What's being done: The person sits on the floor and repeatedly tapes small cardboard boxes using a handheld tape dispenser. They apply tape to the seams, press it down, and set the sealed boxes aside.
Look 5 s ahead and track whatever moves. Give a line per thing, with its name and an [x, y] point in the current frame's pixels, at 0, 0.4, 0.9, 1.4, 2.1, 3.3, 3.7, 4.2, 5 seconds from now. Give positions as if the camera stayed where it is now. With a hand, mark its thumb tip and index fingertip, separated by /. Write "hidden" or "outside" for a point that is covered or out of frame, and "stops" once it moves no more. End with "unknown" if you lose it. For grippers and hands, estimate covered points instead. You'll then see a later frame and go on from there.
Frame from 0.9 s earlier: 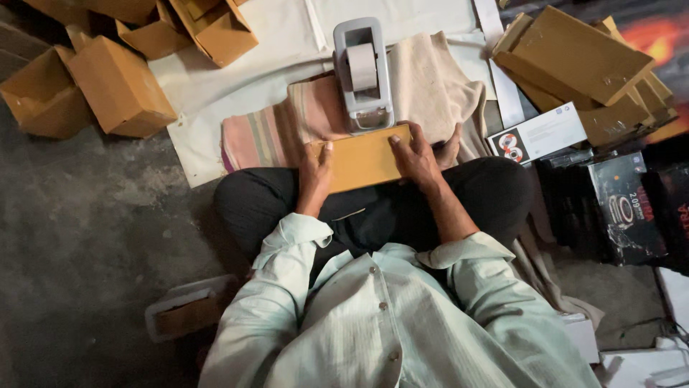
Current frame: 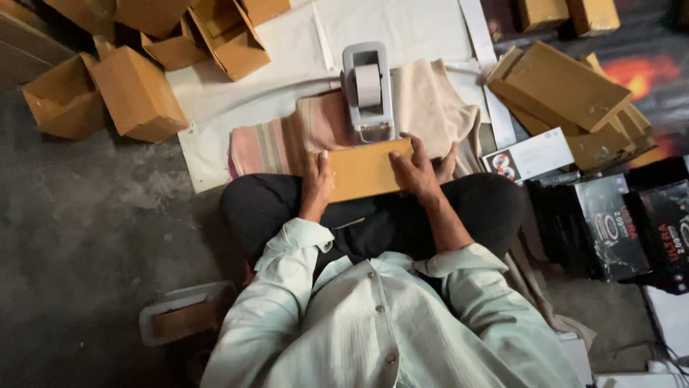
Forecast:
small sealed brown cardboard box: [366, 170] [376, 201] hidden hidden hidden hidden hidden hidden hidden
left hand: [325, 154]/[328, 157] [293, 149]/[325, 145] [305, 151]/[329, 155] [347, 161]/[341, 147] [364, 178]/[346, 142] [360, 173]/[344, 137] stops
right hand: [396, 154]/[399, 136] [416, 185]/[411, 166] [574, 67]/[561, 64] [405, 157]/[410, 136] [380, 161]/[397, 130] [381, 156]/[393, 125] [380, 167]/[393, 126] stops

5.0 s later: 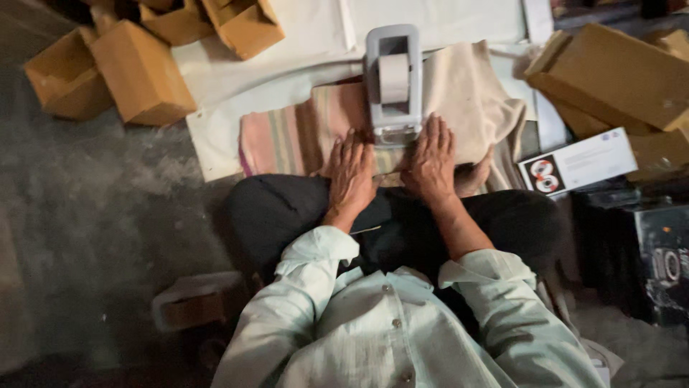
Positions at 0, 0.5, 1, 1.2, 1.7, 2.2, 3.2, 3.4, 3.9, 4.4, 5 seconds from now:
left hand: [381, 176]/[368, 136] [378, 174]/[366, 134] [379, 175]/[367, 133] [378, 174]/[368, 134] [382, 177]/[370, 140] [376, 177]/[370, 134] [390, 174]/[371, 137] [396, 174]/[371, 137] [400, 168]/[372, 139] [402, 170]/[373, 129] [402, 174]/[373, 138]
right hand: [408, 165]/[426, 121] [407, 169]/[424, 123] [407, 169]/[425, 122] [405, 166]/[425, 123] [414, 150]/[428, 119] [420, 150]/[431, 121] [409, 166]/[433, 117] [406, 165]/[433, 117] [402, 166]/[433, 117] stops

